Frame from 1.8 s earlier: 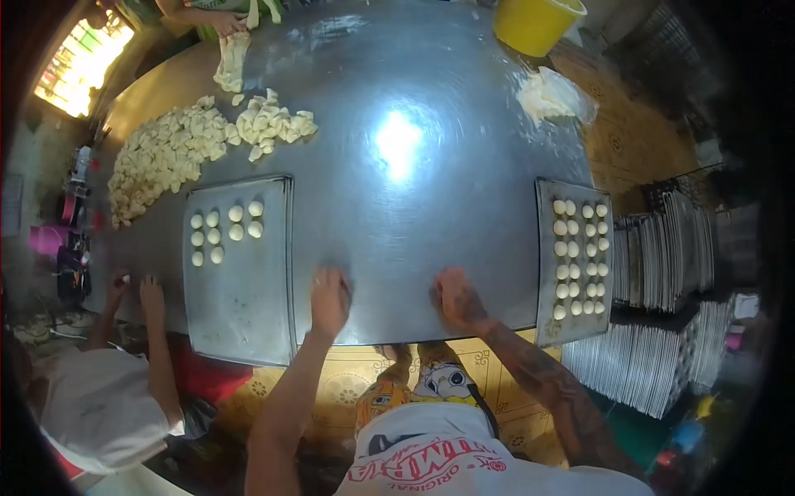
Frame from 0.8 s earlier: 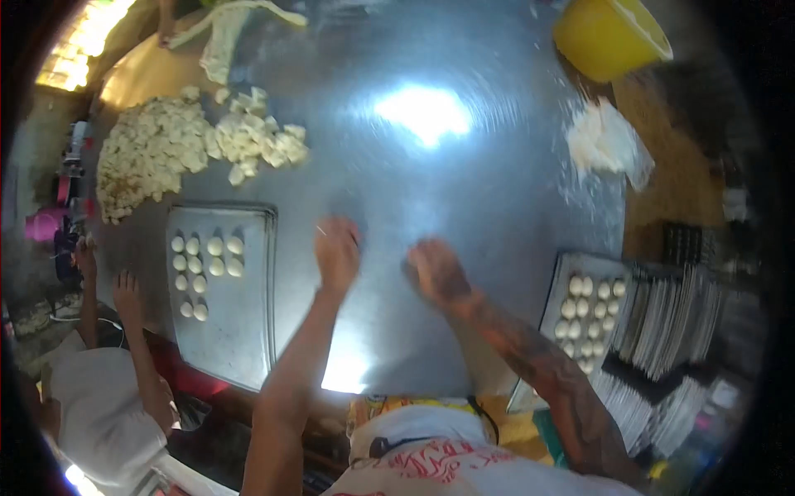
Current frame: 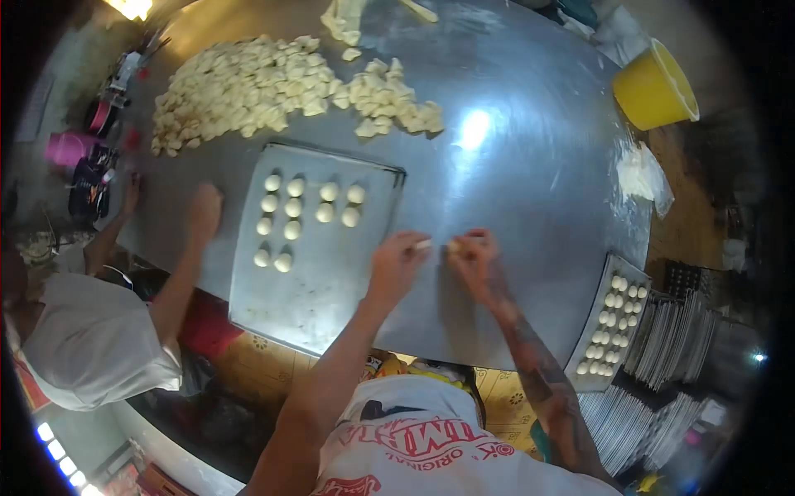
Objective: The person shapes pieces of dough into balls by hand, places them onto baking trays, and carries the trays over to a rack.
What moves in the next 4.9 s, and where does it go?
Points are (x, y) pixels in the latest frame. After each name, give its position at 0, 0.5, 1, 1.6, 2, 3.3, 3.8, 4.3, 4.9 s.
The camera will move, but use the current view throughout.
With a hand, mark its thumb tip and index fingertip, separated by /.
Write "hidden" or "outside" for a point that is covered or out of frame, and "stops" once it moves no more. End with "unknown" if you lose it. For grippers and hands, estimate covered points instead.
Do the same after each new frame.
dough ball: (421, 246) (319, 237) stops
dough ball: (455, 248) (342, 241) stops
dough ball: hidden hidden (410, 104) hidden hidden hidden (310, 265) stops
dough ball: hidden hidden (494, 204) hidden hidden (517, 209) (338, 273) stops
dough ball: hidden hidden hidden hidden hidden hidden hidden (446, 220) (498, 252)
left hand: (421, 250)/(420, 234) (335, 248)/(322, 229) (432, 105)/(430, 87) (412, 310)/(417, 294) (431, 261)/(434, 262) (475, 195)/(479, 182) (317, 276)/(310, 261) (384, 134)/(381, 124) (405, 318)/(398, 306)
right hand: (453, 256)/(453, 240) (387, 232)/(393, 203) (493, 213)/(498, 206) (532, 329)/(532, 325) (529, 290)/(530, 285) (509, 205)/(523, 186) (344, 284)/(338, 272) (441, 230)/(441, 215) (487, 251)/(490, 254)

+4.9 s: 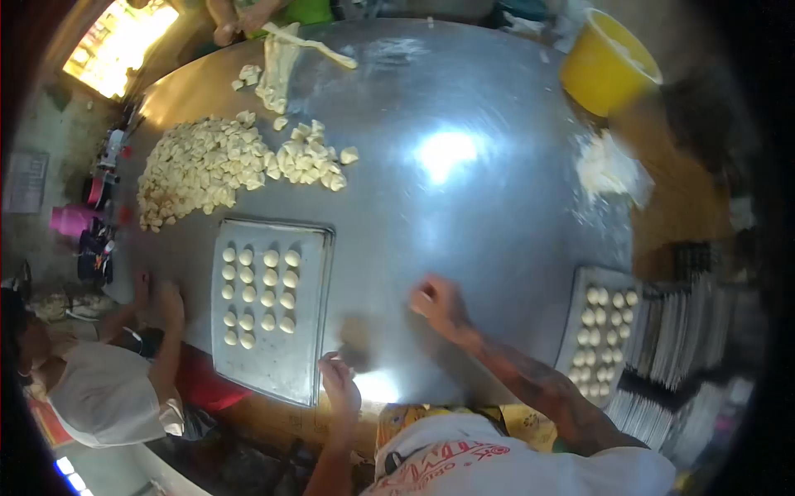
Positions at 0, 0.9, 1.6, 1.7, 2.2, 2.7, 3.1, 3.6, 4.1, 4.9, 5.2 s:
dough ball: hidden hidden hidden hidden hidden (308, 341) (268, 342) stops
dough ball: (425, 295) hidden hidden hidden hidden (350, 325) (286, 347) stops
dough ball: hidden hidden hidden hidden hidden hidden hidden (312, 176) (401, 309) hidden hidden
dough piece: hidden hidden hidden hidden hidden hidden hidden hidden (418, 292) (401, 285) (401, 285)
left hand: (347, 365)/(340, 355) (386, 339)/(388, 342) (391, 284)/(395, 284) (391, 254)/(395, 253) (410, 238)/(415, 234) (306, 350)/(298, 336) (267, 353)/(254, 339) (329, 177)/(312, 178) (405, 321)/(400, 301) (366, 357)/(368, 348) (365, 313)/(367, 309)
right hand: (411, 297)/(418, 298) (484, 340)/(483, 338) (469, 277)/(472, 274) (461, 249)/(463, 246) (427, 224)/(428, 215) (340, 336)/(335, 327) (293, 370)/(283, 347) (334, 186)/(343, 164) (419, 310)/(416, 294) (467, 355)/(468, 347) (470, 318)/(470, 315)

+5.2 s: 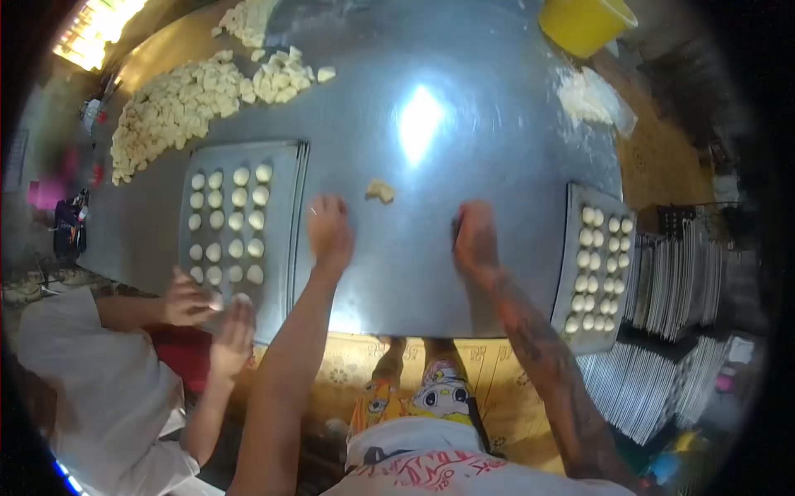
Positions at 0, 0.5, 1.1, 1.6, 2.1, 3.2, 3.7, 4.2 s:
metal baking tray: (238, 238) (238, 238) (238, 238) (238, 238) (238, 238) (270, 278) (335, 325) (580, 271)
metal baking tray: (594, 273) (594, 273) (594, 273) (594, 273) (594, 273) (594, 273) (592, 279) (642, 301)
dough ball: (236, 248) (236, 248) (236, 248) (236, 248) (236, 248) (278, 280) hidden hidden
dough ball: (256, 247) (256, 247) (256, 247) (256, 247) (256, 247) (306, 296) hidden hidden
dough ball: (235, 274) (235, 274) (235, 274) (235, 274) (235, 274) (282, 304) hidden hidden
dough ball: (255, 275) (255, 275) (255, 275) (255, 275) (255, 275) (314, 325) hidden hidden
dough ball: hidden hidden hidden (350, 114) (368, 121) (368, 121) (368, 121) hidden
dough ball: hidden hidden hidden (423, 118) (394, 117) (394, 117) (394, 117) hidden
left hand: (342, 224)/(344, 219) (340, 190)/(342, 185) (358, 131)/(361, 129) (356, 111)/(356, 100) (318, 180)/(303, 151) (284, 369)/(287, 348) (385, 417)/(382, 397) (598, 348)/(592, 328)
right hand: (461, 227)/(461, 222) (452, 189)/(454, 183) (423, 146)/(419, 141) (422, 121)/(422, 102) (408, 165)/(410, 132) (363, 376)/(360, 372) (581, 343)/(579, 338) (634, 349)/(633, 345)

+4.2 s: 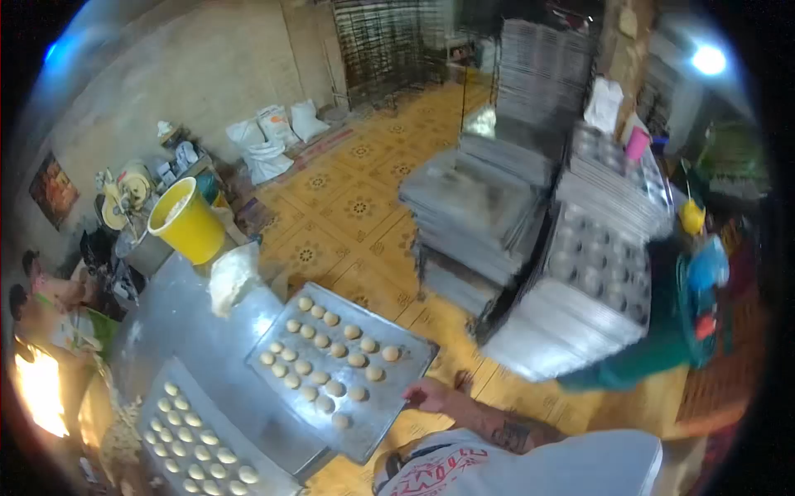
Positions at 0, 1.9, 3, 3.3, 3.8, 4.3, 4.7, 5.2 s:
metal baking tray: (205, 440) (379, 74) (479, 98) (485, 94) (493, 102) hidden hidden hidden
metal baking tray: (340, 368) (416, 92) (465, 120) (475, 122) (481, 121) hidden hidden hidden
dough ball: hidden (384, 94) (492, 124) (497, 113) hidden hidden hidden hidden
dough ball: hidden (390, 100) (491, 131) (497, 119) hidden hidden hidden hidden
dough ball: hidden (379, 89) (483, 114) (489, 106) hidden hidden hidden hidden
dough ball: hidden (385, 93) (481, 119) (488, 110) hidden hidden hidden hidden
dough ball: hidden (373, 89) (475, 111) (484, 105) hidden hidden hidden hidden
dough ball: hidden (379, 93) (473, 116) (483, 108) hidden hidden hidden hidden
left hand: (322, 446)/(313, 434) (353, 85)/(352, 85) (456, 102)/(457, 104) (466, 101)/(469, 101) (457, 101)/(454, 101) (432, 112)/(431, 113) (400, 157)/(400, 163) (348, 215)/(346, 225)
right hand: (406, 388)/(401, 386) (396, 100)/(399, 101) (436, 117)/(435, 117) (452, 121)/(452, 121) (426, 121)/(425, 128) (349, 128)/(346, 133) (364, 147)/(365, 156) (304, 216)/(303, 221)

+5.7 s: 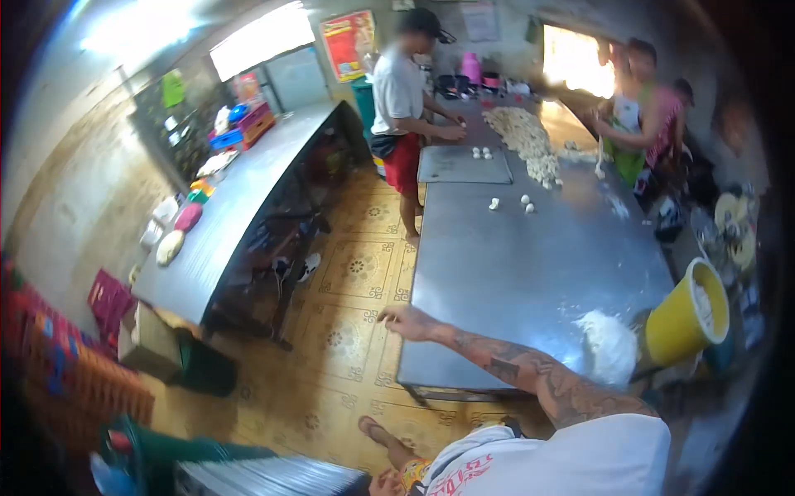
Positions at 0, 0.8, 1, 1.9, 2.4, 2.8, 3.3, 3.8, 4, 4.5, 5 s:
dough ball: (525, 200) (525, 200) (525, 200) (492, 162) stops
dough ball: (529, 208) (529, 208) (530, 207) (497, 168) stops
left hand: (388, 469)/(390, 465) (373, 245)/(376, 246) (436, 205)/(439, 206) (490, 160)/(496, 159) (535, 175)/(539, 174) (491, 190)/(490, 192) (461, 196)/(465, 196) (480, 208)/(481, 208) (478, 209)/(479, 208) (503, 208)/(504, 209) (526, 219)/(529, 219)
right hand: (389, 326)/(382, 322) (519, 230)/(525, 226) (526, 210)/(537, 206) (493, 170)/(498, 167) (492, 201)/(499, 202) (465, 240)/(468, 244) (461, 235)/(467, 235) (482, 241)/(485, 243) (481, 233)/(483, 235) (513, 237)/(513, 237) (524, 222)/(529, 219)

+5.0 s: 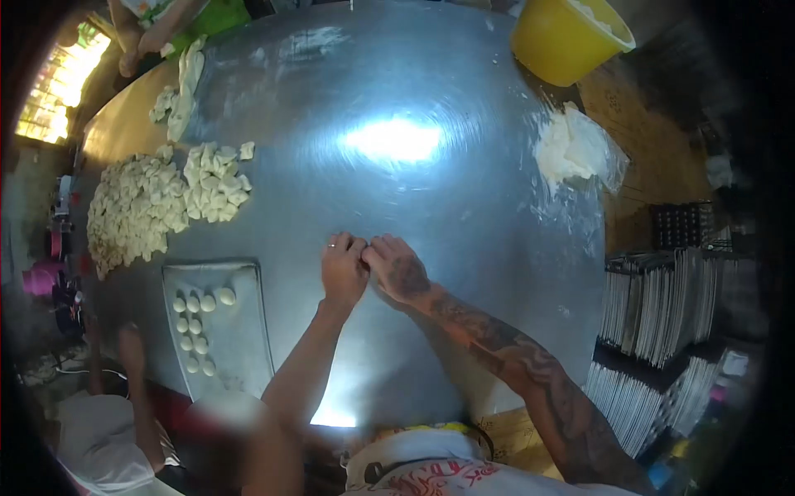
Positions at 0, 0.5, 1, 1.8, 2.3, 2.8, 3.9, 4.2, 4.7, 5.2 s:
dough piece: hidden (271, 330) (232, 317) (232, 317) (232, 317) (232, 317) (232, 317) (232, 317) (232, 317) hidden
dough ball: hidden (241, 324) (215, 317) (213, 321) (213, 321) (213, 321) (213, 321) (213, 321) (213, 321) hidden
dough ball: hidden hidden hidden hidden hidden hidden hidden (331, 323) (208, 345) hidden
dough ball: hidden hidden hidden hidden hidden hidden (392, 274) (365, 314) (221, 346) hidden
left hand: (358, 255)/(361, 250) (237, 338)/(232, 328) (208, 306)/(195, 294) (321, 416)/(321, 405) (334, 369)/(336, 368) (347, 335)/(348, 336) (355, 261)/(355, 252) (328, 328)/(325, 315) (216, 350)/(202, 337) (230, 208)/(224, 202)
right hand: (377, 267)/(371, 254) (276, 335)/(271, 326) (232, 240)/(231, 221) (451, 400)/(449, 392) (444, 358)/(442, 351) (430, 329)/(429, 321) (387, 283)/(388, 264) (353, 326)/(352, 305) (231, 351)/(229, 342) (266, 217)/(269, 207)

